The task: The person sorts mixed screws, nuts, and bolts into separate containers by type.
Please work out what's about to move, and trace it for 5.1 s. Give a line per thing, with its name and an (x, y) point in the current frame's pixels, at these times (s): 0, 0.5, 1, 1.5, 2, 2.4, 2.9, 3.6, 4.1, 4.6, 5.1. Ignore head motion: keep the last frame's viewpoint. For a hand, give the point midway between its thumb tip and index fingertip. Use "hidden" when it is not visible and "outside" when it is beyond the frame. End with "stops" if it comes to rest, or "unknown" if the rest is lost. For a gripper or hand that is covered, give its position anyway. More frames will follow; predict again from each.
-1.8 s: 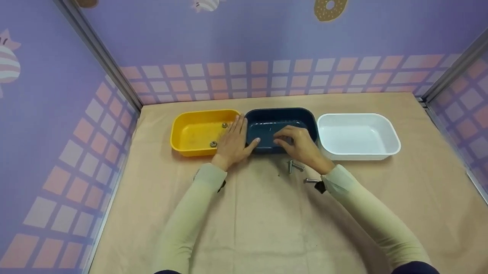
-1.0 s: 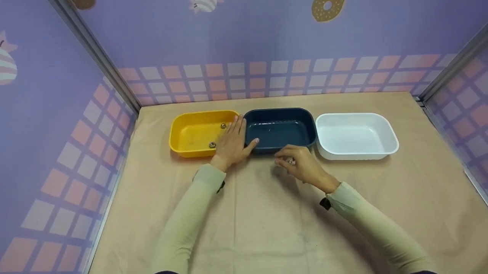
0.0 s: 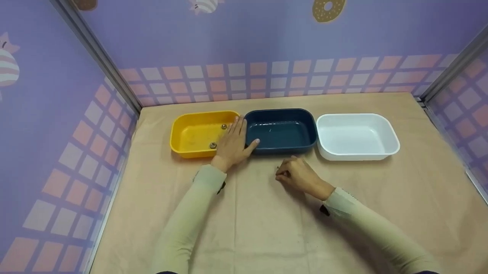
small thin screw: hidden hidden (275, 169) (280, 147) (281, 134) (279, 125) (279, 119) (279, 127) (279, 132) stops
right hand: (273, 173) (273, 172) (273, 166) (278, 145) (280, 133) (277, 123) (277, 115) (278, 115) (280, 125) (275, 140) (274, 155)

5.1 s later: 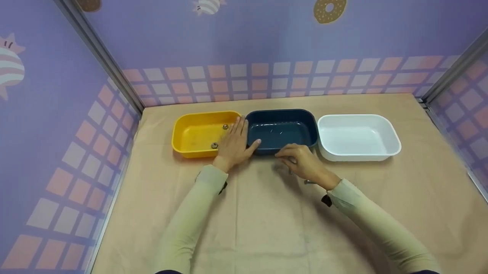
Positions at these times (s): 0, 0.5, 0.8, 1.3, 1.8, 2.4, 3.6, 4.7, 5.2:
small thin screw: (280, 168) hidden hidden hidden hidden (278, 164) (276, 144) (278, 128) (278, 128)
right hand: (275, 156) (275, 164) (275, 165) (277, 163) (277, 163) (276, 162) (273, 141) (275, 125) (276, 124)

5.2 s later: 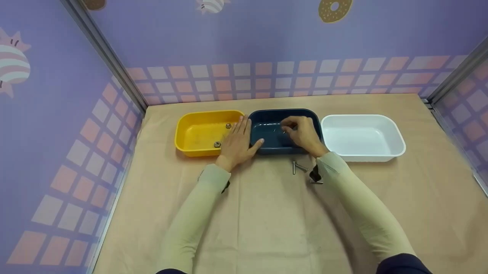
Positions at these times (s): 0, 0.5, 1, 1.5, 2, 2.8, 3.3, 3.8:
small thin screw: (281, 127) (279, 137) stops
right hand: (279, 123) (281, 122) (292, 126) (318, 123) (349, 119) (377, 128) (387, 133) (385, 134)

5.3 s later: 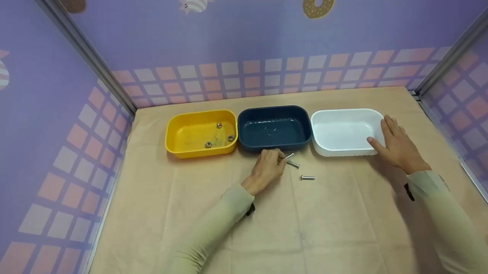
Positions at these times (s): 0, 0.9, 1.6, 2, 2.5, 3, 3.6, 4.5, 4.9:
silver bolt: (287, 157) (318, 141) (335, 127) (337, 118) (340, 131) stops
left hand: (282, 155) (312, 140) (326, 126) (330, 119) (332, 122) (331, 122) (323, 132) (304, 150) (295, 155)

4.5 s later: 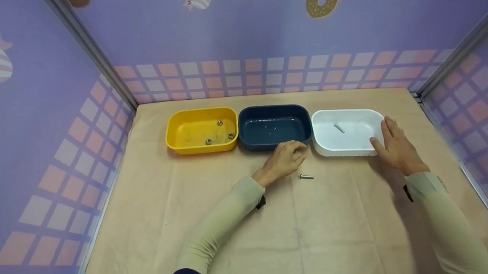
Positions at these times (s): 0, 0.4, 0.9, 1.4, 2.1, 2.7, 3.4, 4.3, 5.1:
silver bolt: hidden (294, 163) (294, 163) (293, 163) (293, 165) (297, 163) (316, 154) (337, 137) (341, 127)
left hand: (303, 149) (295, 154) (289, 158) (288, 160) (288, 161) (292, 160) (310, 152) (329, 134) (334, 127)

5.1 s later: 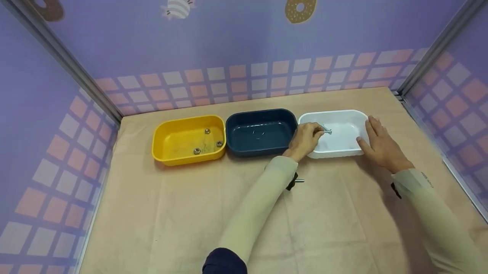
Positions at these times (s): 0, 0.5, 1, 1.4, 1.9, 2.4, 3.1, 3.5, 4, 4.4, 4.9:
silver bolt: (326, 132) (308, 139) stops
left hand: (321, 129) (319, 128) (321, 128) (322, 130) (316, 143) (310, 157) (299, 171) (294, 178) (292, 178) (292, 178) (295, 175)

